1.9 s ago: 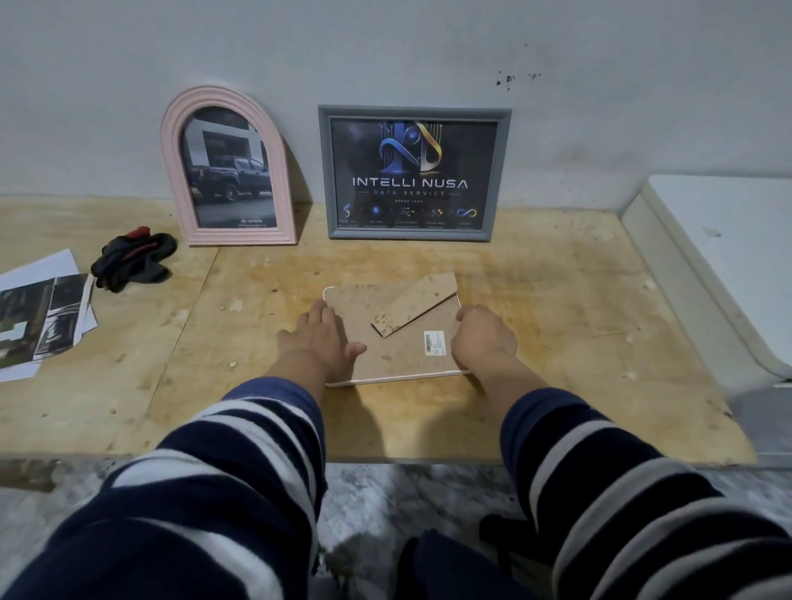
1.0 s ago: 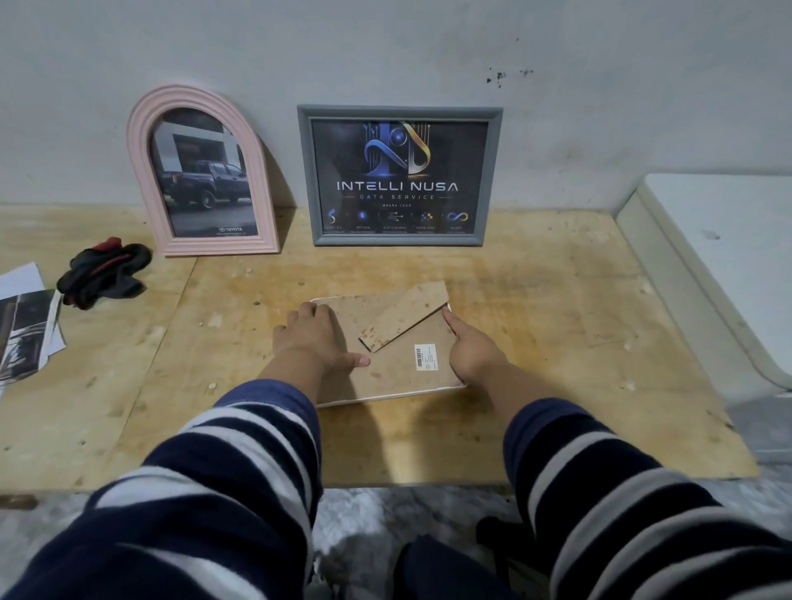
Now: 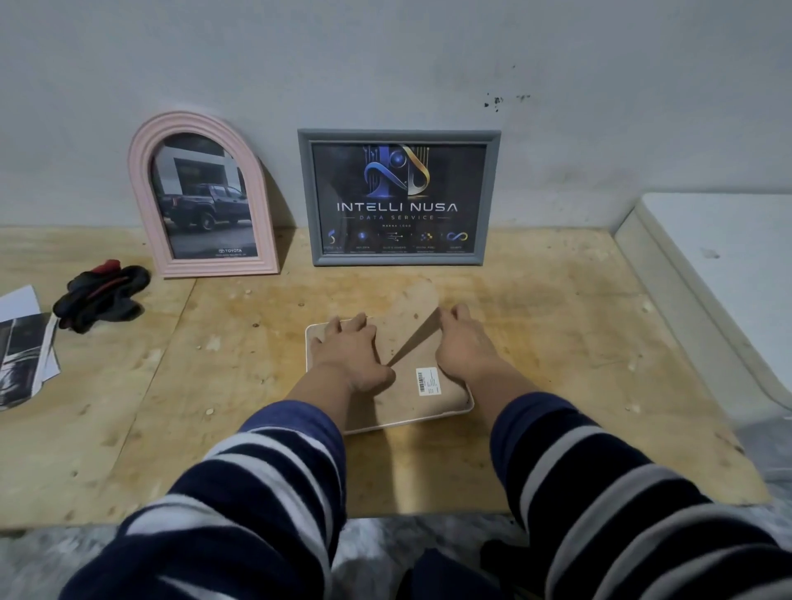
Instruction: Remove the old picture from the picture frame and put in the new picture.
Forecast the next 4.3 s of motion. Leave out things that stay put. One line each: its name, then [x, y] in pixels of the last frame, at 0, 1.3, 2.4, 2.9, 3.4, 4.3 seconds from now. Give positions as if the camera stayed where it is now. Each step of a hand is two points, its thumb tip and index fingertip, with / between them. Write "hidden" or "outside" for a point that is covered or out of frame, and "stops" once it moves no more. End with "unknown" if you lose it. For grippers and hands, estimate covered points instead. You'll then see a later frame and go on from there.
left hand: [392, 372]/[373, 326] [387, 379]/[370, 316] [344, 353]/[324, 319] [313, 375]/[299, 340] [317, 379]/[309, 334] [309, 388]/[303, 334]
right hand: [450, 343]/[437, 309] [457, 348]/[444, 322] [366, 350]/[357, 317] [348, 371]/[342, 330] [339, 396]/[320, 337] [364, 418]/[363, 406]

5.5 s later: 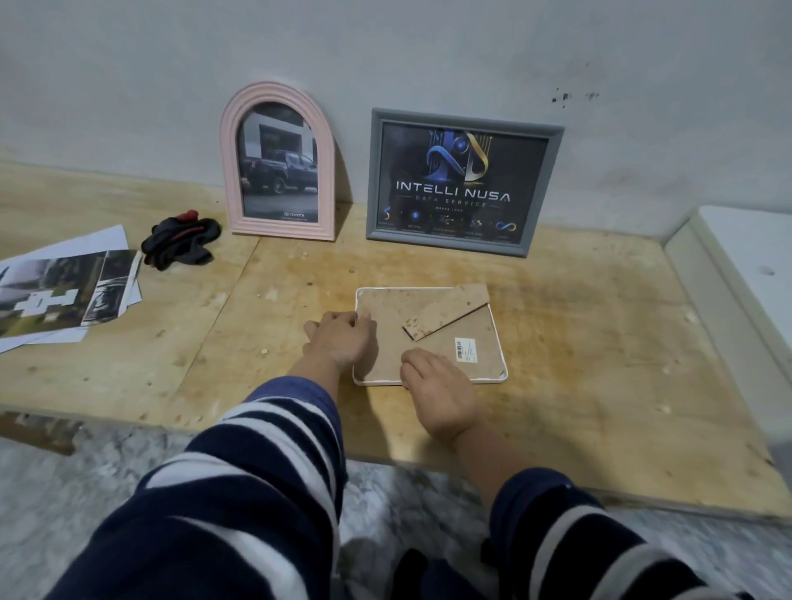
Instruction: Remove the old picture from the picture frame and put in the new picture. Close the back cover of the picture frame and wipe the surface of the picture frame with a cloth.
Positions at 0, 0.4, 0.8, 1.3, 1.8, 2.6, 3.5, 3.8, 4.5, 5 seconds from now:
white picture frame: [428, 335] [438, 311] [462, 283] [436, 275] [419, 303] [415, 313] stops
black and red cloth: [179, 240] [179, 240] [179, 240] [179, 240] [179, 240] [179, 240] [166, 237] [173, 244] [309, 239] [374, 267]
left hand: [363, 308]/[357, 314] [363, 300]/[367, 304] [364, 249]/[379, 261] [368, 254]/[390, 268] [373, 258]/[370, 278] [350, 293]/[340, 290] [195, 308]/[188, 294] [196, 314]/[188, 300] [250, 293]/[238, 275] [378, 360]/[338, 299]
right hand: [413, 399]/[403, 382] [417, 334]/[410, 327] [450, 291]/[441, 271] [496, 254]/[495, 238] [454, 300]/[443, 295] [423, 300]/[440, 272] [178, 231]/[185, 209] [157, 237]/[174, 237] [301, 223]/[321, 207] [382, 257]/[361, 239]

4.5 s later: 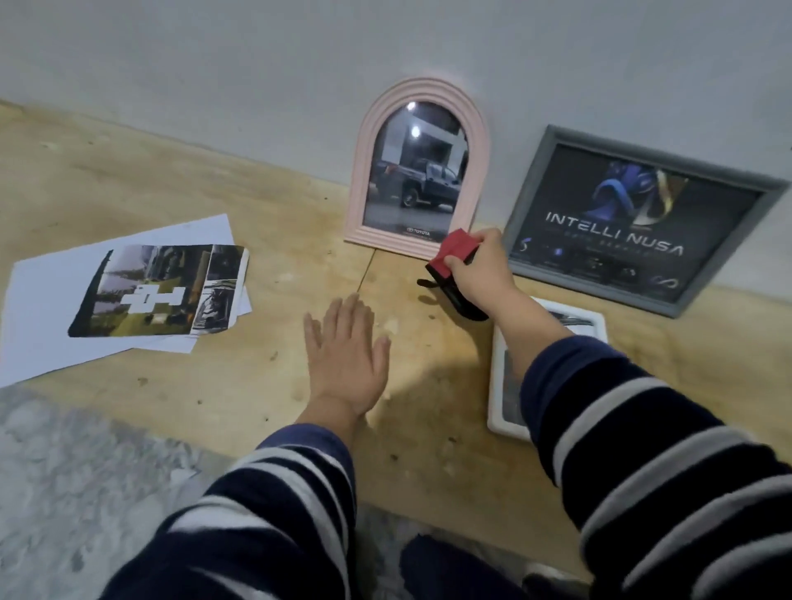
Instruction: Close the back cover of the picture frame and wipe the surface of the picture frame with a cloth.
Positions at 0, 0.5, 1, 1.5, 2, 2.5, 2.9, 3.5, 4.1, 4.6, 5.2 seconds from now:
black and red cloth: [454, 273] [521, 313] [518, 355] [527, 419] [546, 323] [532, 365] [567, 438] [551, 348] [632, 421] [589, 347] [654, 426]
left hand: [386, 330]/[367, 301] [530, 437]/[481, 350] [528, 434]/[480, 348] [525, 435]/[478, 351] [533, 436]/[499, 361] [534, 435]/[505, 359] [531, 438]/[505, 363] [530, 435]/[504, 359] [548, 450]/[512, 383] [585, 450]/[538, 376] [587, 453]/[539, 382]
right hand: [450, 253]/[471, 236] [529, 303]/[503, 276] [519, 354]/[489, 354] [517, 426]/[494, 433] [550, 304]/[544, 292] [520, 353]/[510, 342] [546, 406]/[522, 415] [554, 340]/[546, 320] [604, 387]/[590, 387] [591, 340]/[583, 323] [635, 380]/[635, 402]

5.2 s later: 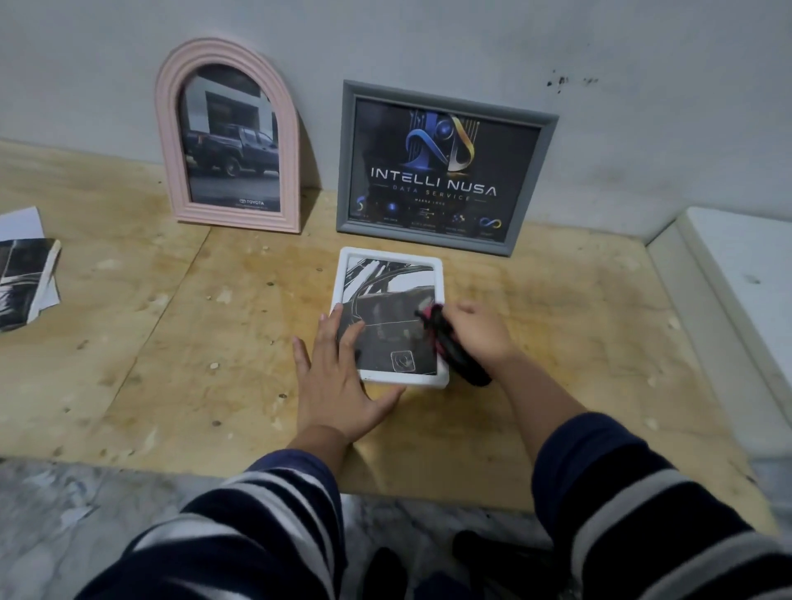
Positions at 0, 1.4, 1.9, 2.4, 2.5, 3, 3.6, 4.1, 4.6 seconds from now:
black and red cloth: [450, 343] [463, 393] [398, 385] [343, 384] [341, 378] [445, 349] [430, 260] [364, 248] [373, 226]
left hand: [404, 382]/[358, 325] [402, 380]/[359, 324] [319, 322]/[300, 304] [301, 317]/[309, 315] [300, 314]/[310, 315] [328, 326]/[314, 297] [344, 282]/[340, 269] stops
right hand: [444, 308]/[443, 328] [448, 376]/[463, 384] [399, 368]/[392, 359] [344, 363]/[336, 358] [340, 357]/[342, 347] [449, 314]/[457, 307] [426, 255]/[426, 247] [361, 250]/[356, 245] [378, 219]/[373, 211]

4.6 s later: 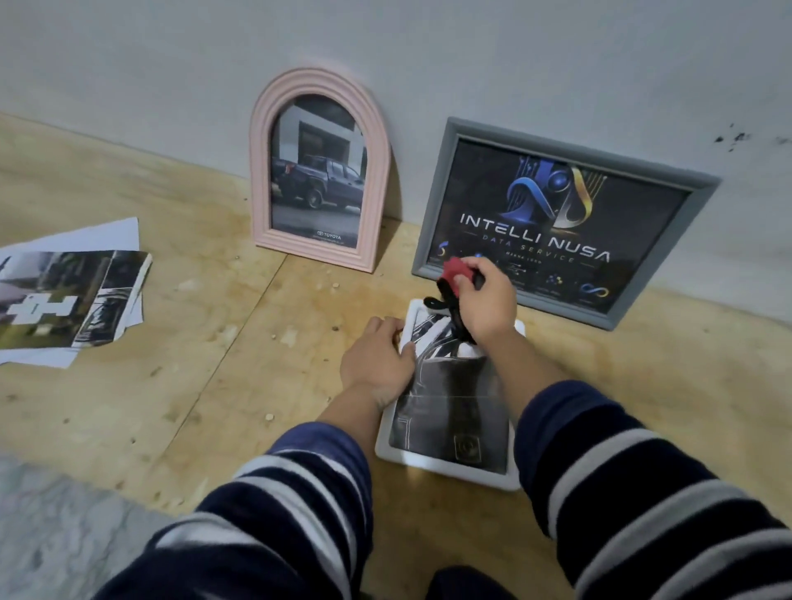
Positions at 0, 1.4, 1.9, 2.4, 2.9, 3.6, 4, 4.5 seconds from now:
white picture frame: [454, 393] [73, 316] outside [193, 238] [521, 307] outside outside outside
black and red cloth: [455, 292] [234, 315] [165, 302] [165, 305] [165, 309] hidden hidden hidden
left hand: [411, 339]/[405, 320] outside/[20, 291] outside [131, 205]/[153, 194] [466, 235]/[468, 271] [751, 304]/[725, 360] [756, 293]/[749, 338] [791, 241]/outside
right hand: [460, 275]/[455, 264] [251, 280]/[247, 274] [197, 274]/[198, 262] [297, 212]/[286, 224] [630, 300]/[598, 303] outside outside outside

